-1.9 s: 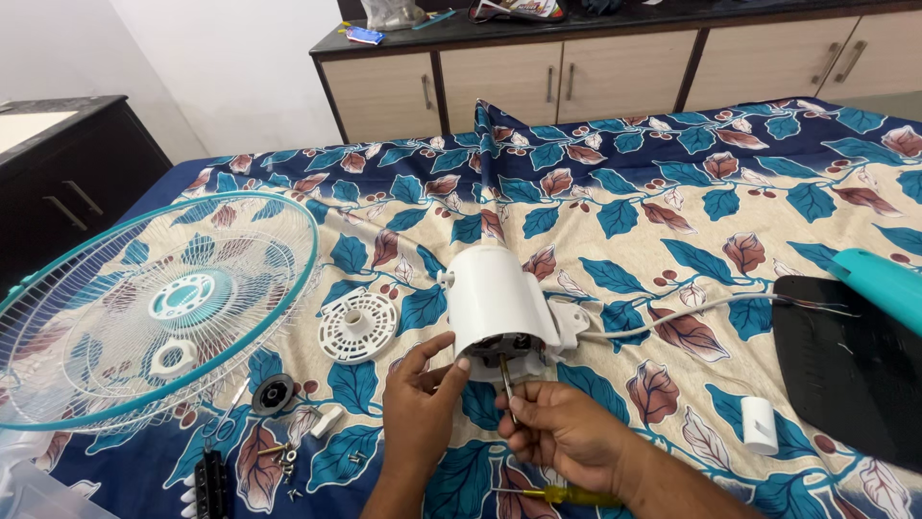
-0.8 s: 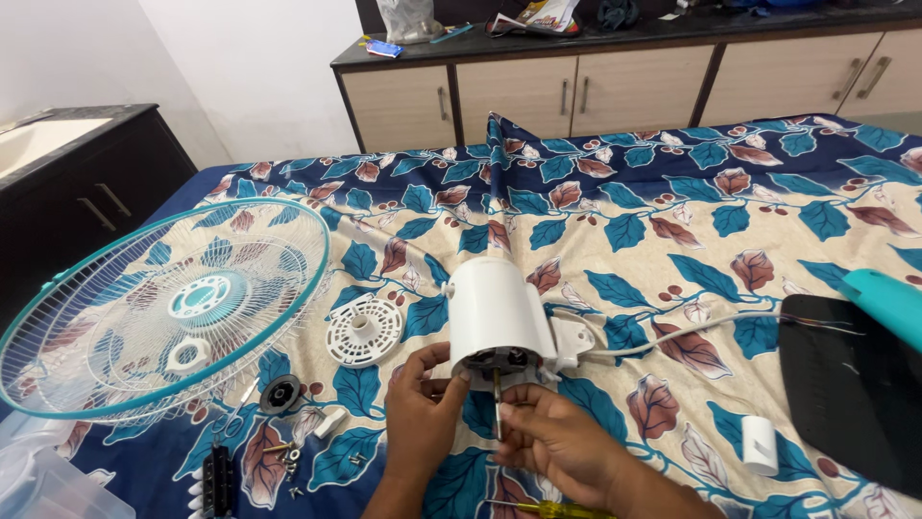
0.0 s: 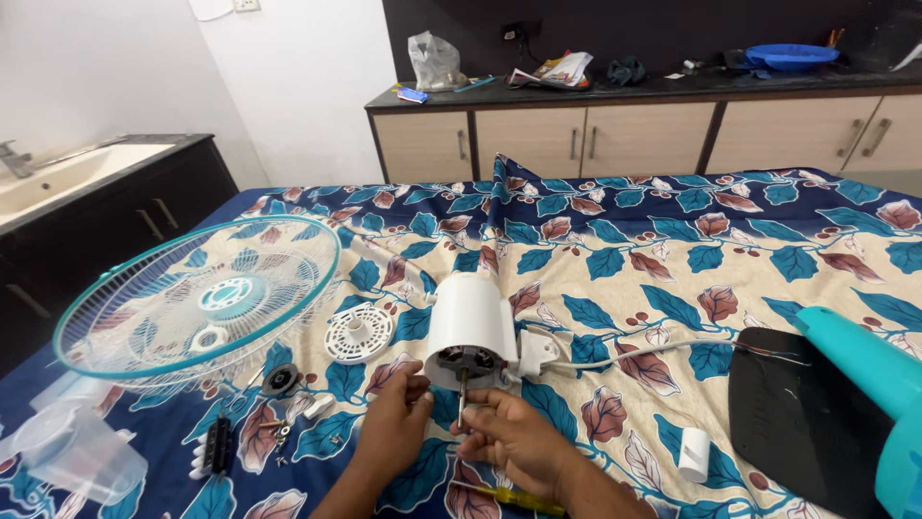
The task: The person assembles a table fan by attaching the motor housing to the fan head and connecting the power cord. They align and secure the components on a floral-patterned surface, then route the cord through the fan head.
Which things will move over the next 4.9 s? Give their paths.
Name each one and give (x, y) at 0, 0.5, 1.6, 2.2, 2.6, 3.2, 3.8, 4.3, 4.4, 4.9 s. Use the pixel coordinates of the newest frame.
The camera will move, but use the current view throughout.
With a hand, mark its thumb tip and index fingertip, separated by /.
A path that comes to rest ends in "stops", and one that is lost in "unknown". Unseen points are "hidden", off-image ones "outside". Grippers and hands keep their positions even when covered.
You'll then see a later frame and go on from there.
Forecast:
yellow-handled screwdriver: (511, 496) (511, 496) (492, 479) (253, 452) (257, 446) (252, 436) (246, 452) stops
left hand: (431, 395)/(423, 365) (461, 507)/(464, 481) outside/(469, 509) (224, 502)/(215, 485) (226, 490)/outside (234, 475)/(209, 500) outside/(386, 450) outside/(384, 450) outside/(387, 449) (436, 448)/(399, 396)
right hand: (471, 411)/(458, 403) (471, 407)/(463, 400) (516, 492)/(508, 473) outside/(505, 495) outside/(505, 500) outside/(504, 506) outside/(503, 518) outside/(516, 492) (527, 483)/(534, 449) (551, 360)/(564, 322)

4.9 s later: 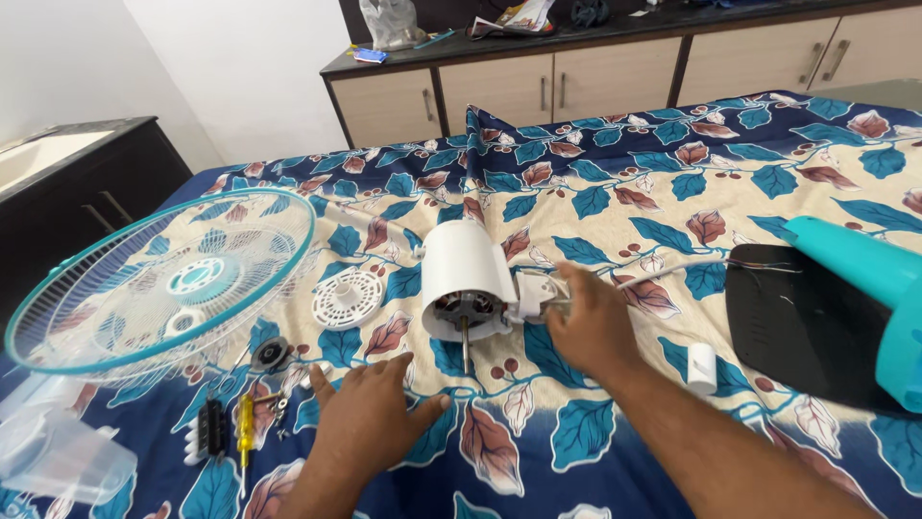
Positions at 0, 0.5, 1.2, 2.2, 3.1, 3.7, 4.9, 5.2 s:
round white vented motor cover: (347, 297) (347, 297) (347, 299) (350, 305) (465, 334) (478, 355) (473, 347) (475, 346)
left hand: (445, 405)/(400, 359) (481, 311)/(439, 262) (395, 328)/(373, 298) (320, 304)/(337, 279) (360, 352)/(413, 366) (434, 363)/(443, 348) (470, 379)/(427, 342) (470, 379)/(405, 279)
right hand: (551, 306)/(561, 266) (534, 326)/(543, 272) (531, 328)/(541, 277) (531, 332)/(541, 275) (497, 363)/(490, 349) (506, 384)/(500, 361) (498, 366)/(510, 347) (496, 359)/(515, 256)

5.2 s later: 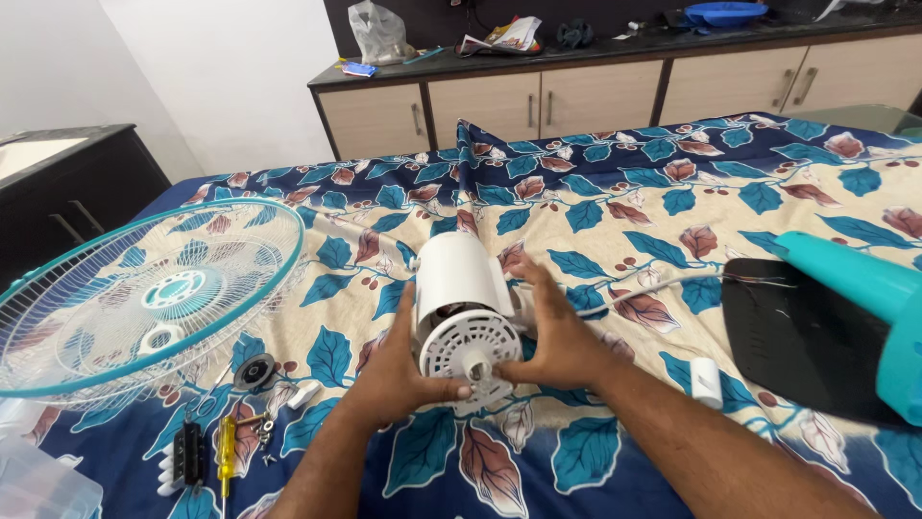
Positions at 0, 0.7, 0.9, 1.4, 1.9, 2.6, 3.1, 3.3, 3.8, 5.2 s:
round white vented motor cover: (471, 358) (478, 353) (483, 341) (481, 343) (480, 346) (482, 346) (472, 324) (467, 322) (467, 330) (474, 332)
left hand: (470, 393)/(401, 288) (466, 381)/(411, 293) (467, 356)/(416, 294) (456, 347)/(414, 295) (457, 349)/(405, 291) (507, 390)/(481, 367) (491, 355)/(476, 351) (492, 354)/(467, 346) (502, 365)/(423, 307) (464, 359)/(438, 311)
right hand: (496, 372)/(515, 265) (494, 380)/(505, 266) (496, 373)/(505, 270) (503, 382)/(504, 275) (503, 387)/(509, 281) (502, 378)/(503, 337) (494, 340)/(516, 321) (493, 333)/(499, 283) (489, 352)/(486, 283) (500, 365)/(507, 288)

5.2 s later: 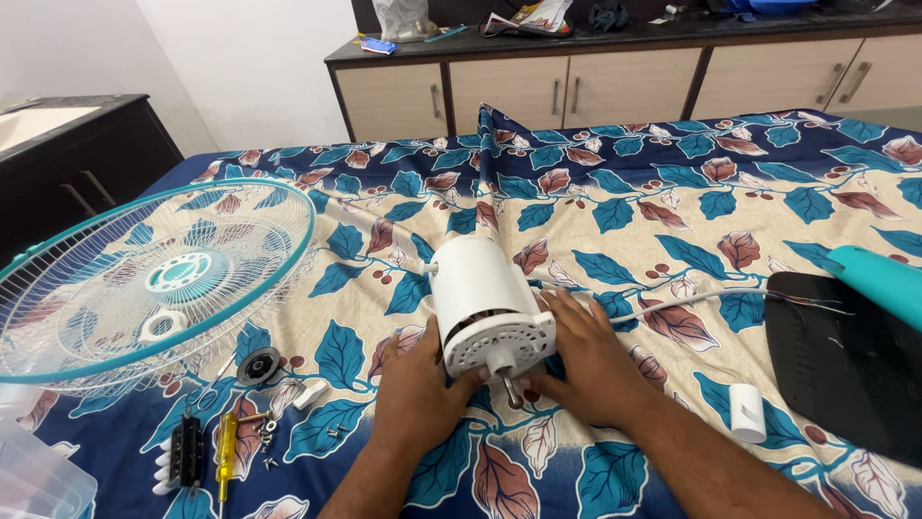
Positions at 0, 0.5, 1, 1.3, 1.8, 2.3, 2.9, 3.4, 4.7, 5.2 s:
left hand: (487, 377)/(461, 322) (466, 336)/(440, 295) (475, 347)/(451, 296) (478, 348)/(453, 308) (480, 346)/(446, 300) (480, 341)/(445, 297) (482, 344)/(444, 299) (486, 380)/(438, 305) (480, 336)/(456, 294) (480, 332)/(457, 301)
right hand: (524, 383)/(534, 299) (542, 328)/(530, 289) (531, 342)/(534, 322) (527, 347)/(534, 328) (534, 339)/(548, 275) (531, 326)/(536, 288) (531, 327)/(537, 286) (530, 356)/(537, 288) (532, 326)/(536, 309) (530, 327)/(538, 312)

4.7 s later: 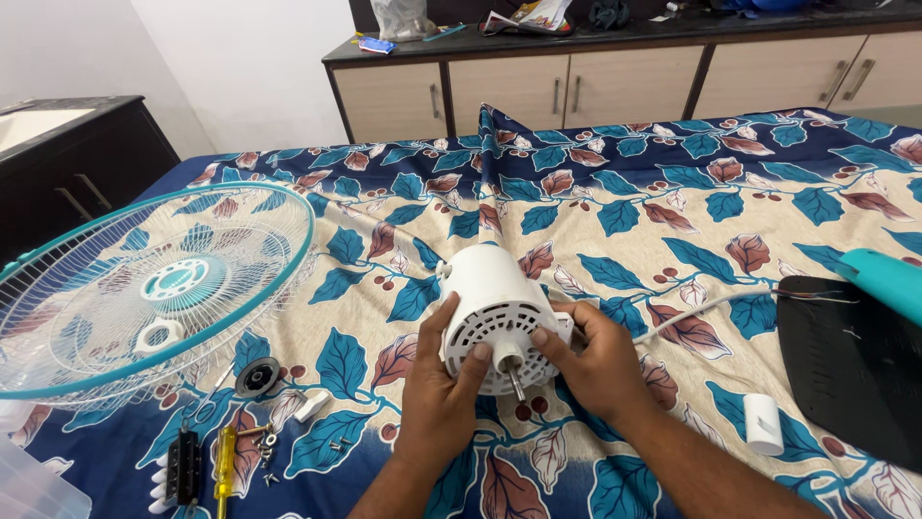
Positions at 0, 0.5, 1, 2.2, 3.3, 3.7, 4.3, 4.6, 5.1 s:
round white vented motor cover: (504, 347) (502, 348) (491, 344) (474, 338) (469, 340) (480, 345) (482, 355) (484, 356) (490, 354)
left hand: (482, 346)/(457, 302) (482, 343)/(458, 309) (467, 337)/(445, 308) (446, 332)/(426, 312) (440, 335)/(418, 296) (458, 343)/(433, 313) (468, 347)/(428, 296) (470, 350)/(440, 299) (472, 346)/(444, 301)
right hand: (536, 334)/(540, 316) (534, 336)/(542, 320) (517, 405)/(542, 281) (524, 376)/(550, 293) (529, 352)/(524, 319) (529, 350)/(530, 322) (529, 344)/(533, 325) (530, 344)/(532, 329) (531, 335)/(535, 322)

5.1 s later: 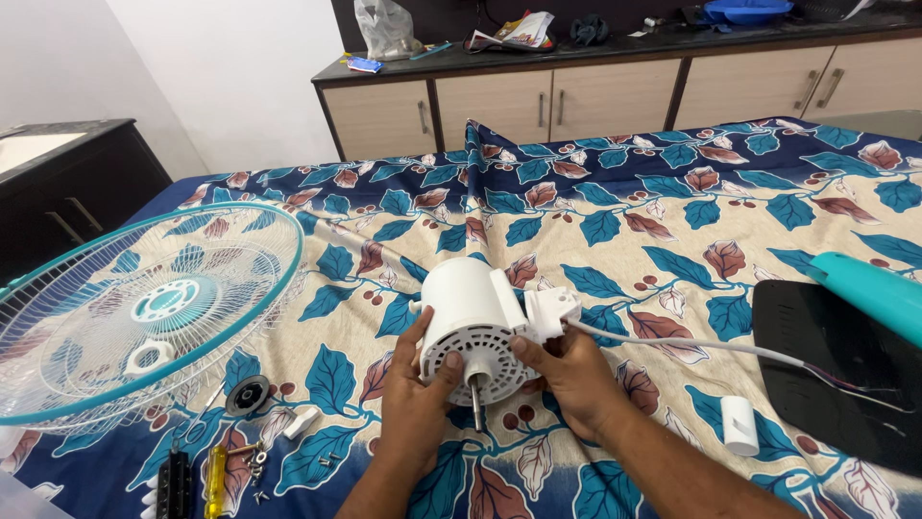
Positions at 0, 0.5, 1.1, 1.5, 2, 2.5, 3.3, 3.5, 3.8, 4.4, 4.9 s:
white fan motor housing with power cord: (467, 303) (467, 305) (470, 306) (472, 301) (468, 298) (470, 317) (466, 322) (469, 323) (475, 324) (453, 318) (456, 315)
round white vented motor cover: (477, 363) (470, 366) (476, 367) (477, 362) (457, 356) (465, 326) (463, 330) (464, 330) (472, 331) (448, 320) (453, 317)
left hand: (459, 356)/(431, 312) (452, 357)/(428, 315) (458, 355)/(433, 314) (463, 352)/(437, 310) (419, 349)/(436, 334) (449, 369)/(433, 323) (447, 350)/(438, 322) (449, 346)/(439, 322) (456, 349)/(436, 309) (432, 341)/(431, 327) (454, 358)/(429, 320)
right hand: (516, 343)/(521, 331) (530, 385)/(563, 387) (516, 388)/(517, 281) (517, 382)/(513, 303) (508, 372)/(518, 311) (517, 333)/(524, 346) (519, 349)/(520, 353) (524, 362)/(527, 353) (535, 378)/(523, 356) (512, 361)/(540, 268) (485, 371)/(488, 312)

